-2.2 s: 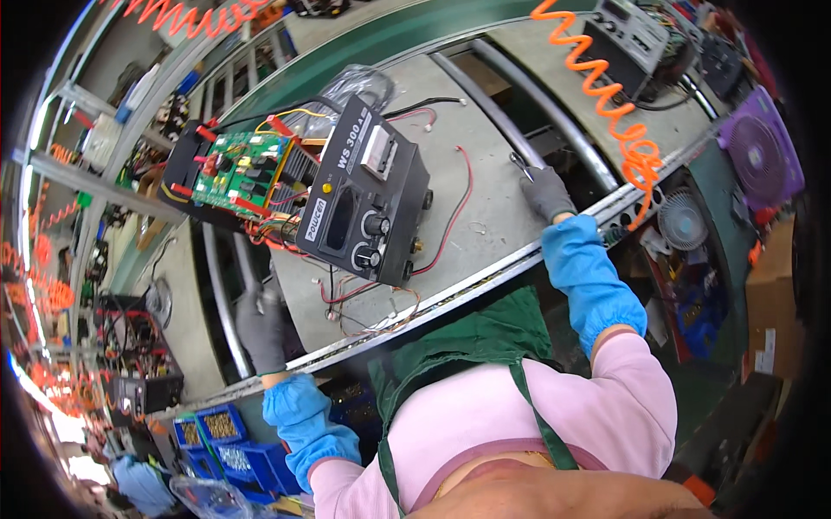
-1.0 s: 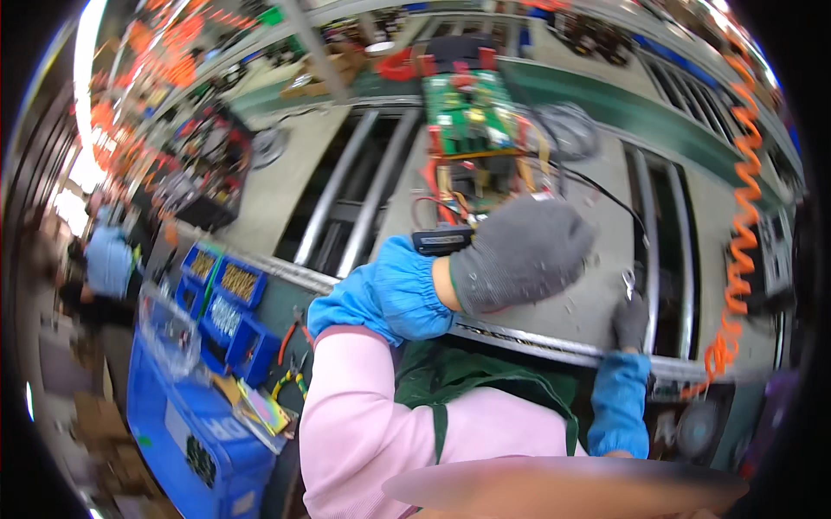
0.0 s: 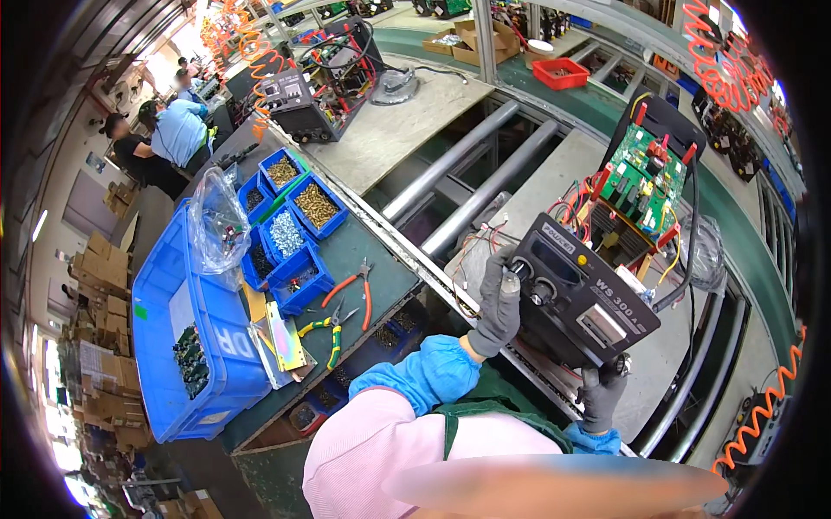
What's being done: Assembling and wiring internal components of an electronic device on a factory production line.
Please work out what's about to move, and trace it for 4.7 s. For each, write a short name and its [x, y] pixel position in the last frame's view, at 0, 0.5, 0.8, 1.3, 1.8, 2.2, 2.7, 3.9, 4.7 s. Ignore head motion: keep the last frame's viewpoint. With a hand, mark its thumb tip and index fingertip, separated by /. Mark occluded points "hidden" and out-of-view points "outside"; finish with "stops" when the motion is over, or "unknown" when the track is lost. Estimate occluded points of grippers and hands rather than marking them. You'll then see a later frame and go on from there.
open black WS 300 welding machine: [613, 240] [570, 202] [573, 199] [536, 205] [539, 204] [539, 205] [539, 205] [539, 205] [524, 191]
steel combination wrench: [621, 367] [610, 287] [676, 220] [653, 277] [612, 349] [569, 350] [526, 351] hidden [528, 315]
left hand: [510, 274]/[509, 251] [452, 196]/[468, 182] [528, 324]/[475, 267] [505, 303]/[489, 271] [488, 305]/[474, 280] [530, 381]/[531, 374] [498, 308]/[502, 311] [522, 309]/[535, 312] [471, 301]/[462, 287]
right hand: [589, 365]/[601, 344] [590, 301]/[587, 284] [664, 228]/[670, 218] [655, 199]/[656, 198] [614, 318]/[604, 322] [606, 320]/[585, 316] [546, 384]/[538, 376] [522, 346]/[532, 332] [540, 341]/[542, 337]

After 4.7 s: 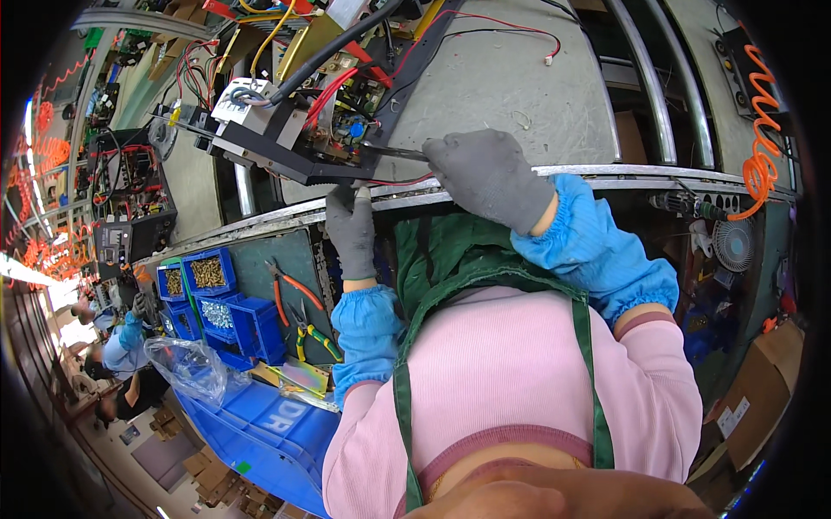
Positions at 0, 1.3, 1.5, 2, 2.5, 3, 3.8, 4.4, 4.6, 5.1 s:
steel combination wrench: [405, 154] [370, 147] [370, 145] [370, 137] [392, 124] [377, 126] [413, 152] [384, 149] [375, 148] [373, 150]
left hand: [364, 190]/[348, 187] [380, 170]/[343, 158] [381, 167]/[350, 157] [379, 163]/[344, 153] [381, 164]/[335, 158] [377, 167]/[334, 157] [378, 165]/[343, 158] [380, 168]/[352, 161] [374, 164]/[351, 154] [275, 134]/[206, 101]
right hand: [444, 163]/[442, 157] [376, 117]/[362, 108] [352, 125]/[339, 117] [390, 116]/[387, 104] [413, 120]/[411, 113] [402, 138]/[389, 111] [454, 166]/[446, 149] [406, 150]/[399, 142] [421, 160]/[418, 154] [424, 171]/[399, 149]

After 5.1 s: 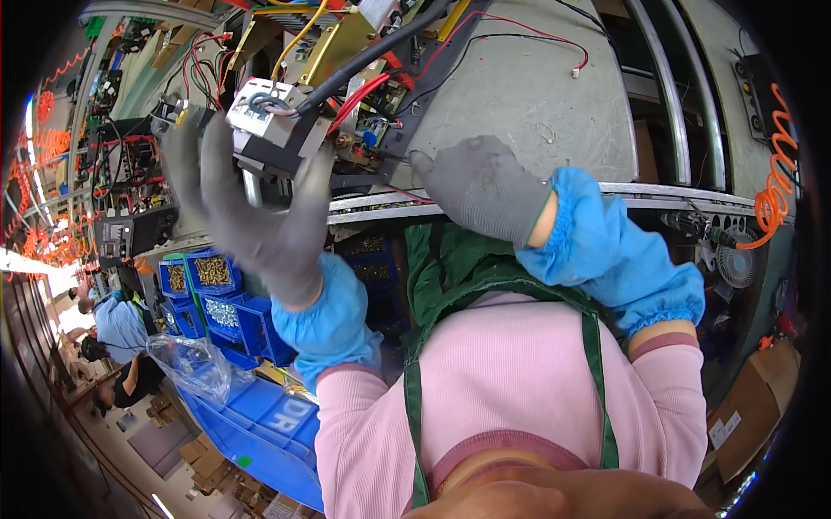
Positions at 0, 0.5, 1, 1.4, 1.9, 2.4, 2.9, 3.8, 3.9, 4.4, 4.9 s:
open black WS 300 welding machine: [314, 65] [309, 74] [314, 68] [304, 78] [295, 79] [304, 84] [304, 84] [323, 77] [320, 76] [314, 83] [321, 83]
steel combination wrench: [396, 157] [405, 165] [407, 164] [417, 170] [409, 171] [368, 158] [386, 177] [386, 174] [377, 170] [384, 174] [385, 176]
left hand: [297, 144]/[219, 109] [273, 107]/[226, 98] [276, 102]/[222, 100] [268, 105]/[218, 109] [258, 107]/[206, 110] [437, 261]/[445, 166] [429, 278]/[402, 207] [169, 116]/[185, 106] [182, 115]/[184, 109] [167, 125]/[176, 105] [184, 113]/[184, 105]
right hand: [448, 183]/[422, 157] [457, 197]/[431, 166] [457, 196]/[454, 189] [452, 198]/[454, 188] [454, 208]/[451, 187] [437, 248]/[438, 241] [427, 232]/[416, 223] [419, 214]/[396, 180] [418, 213]/[388, 182] [424, 226]/[405, 196] [421, 221]/[401, 186]

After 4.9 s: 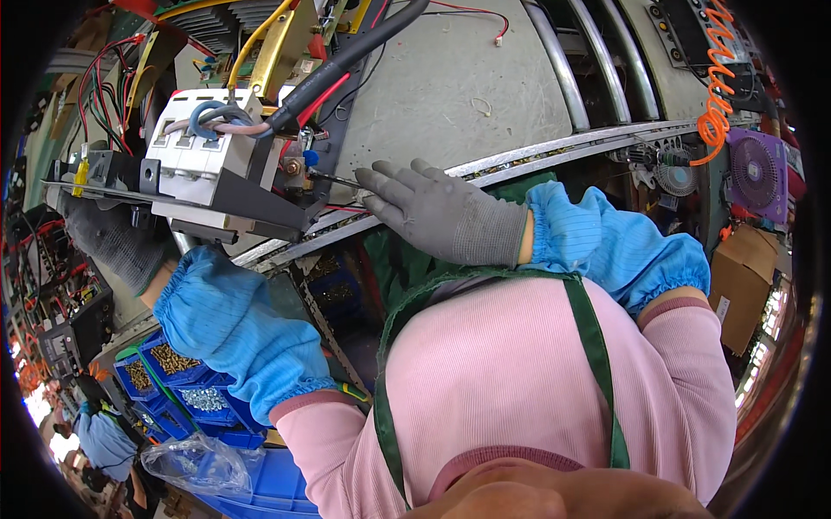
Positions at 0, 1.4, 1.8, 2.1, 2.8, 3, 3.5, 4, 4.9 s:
open black WS 300 welding machine: [249, 91] [237, 91] [213, 93] [206, 102] [209, 103] [224, 99] [229, 105] [239, 91] [223, 102]
steel combination wrench: [348, 183] [344, 185] [341, 181] [335, 167] [340, 181] [354, 181] [347, 181] [342, 185] [296, 186]
left hand: [91, 169]/[89, 160] [89, 167]/[87, 153] [76, 173]/[83, 165] [75, 178]/[84, 170] [81, 175]/[81, 163] [82, 167]/[88, 152] [82, 168]/[74, 165] [97, 148]/[86, 152] [406, 252]/[409, 175]
right hand: [403, 223]/[370, 190] [394, 215]/[366, 187] [412, 206]/[384, 184] [394, 183]/[392, 176] [398, 211]/[390, 200] [405, 203]/[400, 191] [390, 209]/[394, 197] [363, 220]/[364, 220] [365, 254]/[370, 253]

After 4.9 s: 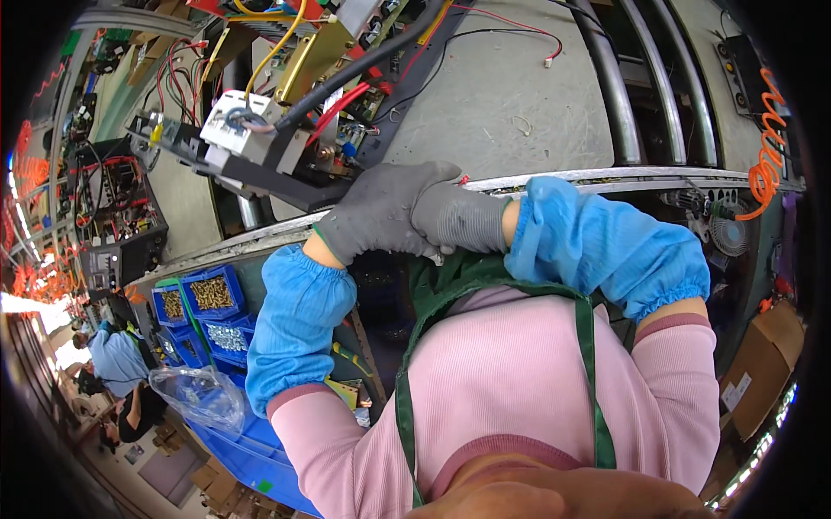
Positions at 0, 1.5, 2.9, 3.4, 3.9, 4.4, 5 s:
open black WS 300 welding machine: [296, 84] [296, 84] [356, 11] [420, 0] [415, 10] [394, 48] [373, 53]
steel combination wrench: [356, 167] hidden [457, 143] [512, 152] [516, 155] [491, 158] [433, 149]
left hand: [438, 245]/[455, 176] [433, 202]/[430, 180] [233, 34]/[205, 10] [411, 7]/outside outside/[325, 10] [236, 43]/[236, 38] [226, 45]/[241, 49]
right hand: [407, 241]/[413, 242] [420, 228]/[424, 229] [492, 157]/[485, 154] [529, 174]/[517, 156] [551, 175]/[527, 149] [530, 169]/[512, 154] [489, 168]/[477, 156]

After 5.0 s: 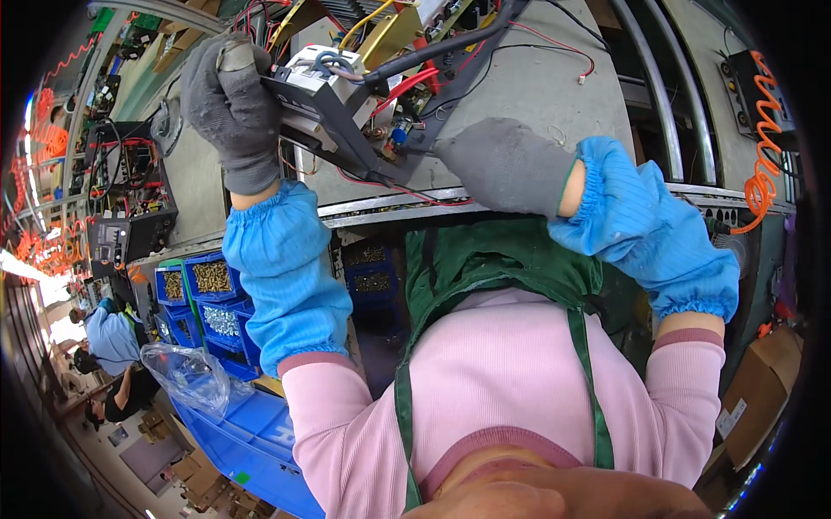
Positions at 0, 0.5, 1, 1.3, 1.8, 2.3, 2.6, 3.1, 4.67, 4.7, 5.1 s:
open black WS 300 welding machine: [370, 62] [384, 61] [393, 35] [381, 44] [242, 120] [339, 94] [386, 82] [354, 96] [334, 86] [336, 86] [324, 86]
steel combination wrench: [422, 152] [432, 168] [436, 174] [438, 177] [442, 183] hidden hidden hidden [420, 185] [420, 186] [432, 182]
left hand: [242, 47]/[255, 52] [360, 80]/[351, 69] [385, 90]/[338, 103] [359, 121]/[339, 103] [284, 89]/[262, 106] [427, 123]/[367, 113] [425, 102]/[365, 98] [403, 75]/[349, 81] [279, 98]/[253, 128] [280, 97]/[253, 128] [289, 101]/[255, 131]
right hand: [473, 171]/[463, 160] [481, 209]/[473, 188] [488, 215]/[486, 207] [467, 213]/[477, 205] [460, 205]/[462, 198] [498, 232]/[494, 222] [498, 243]/[491, 226] [503, 250]/[498, 235] [468, 216]/[447, 190] [468, 218]/[447, 190] [473, 201]/[453, 178]

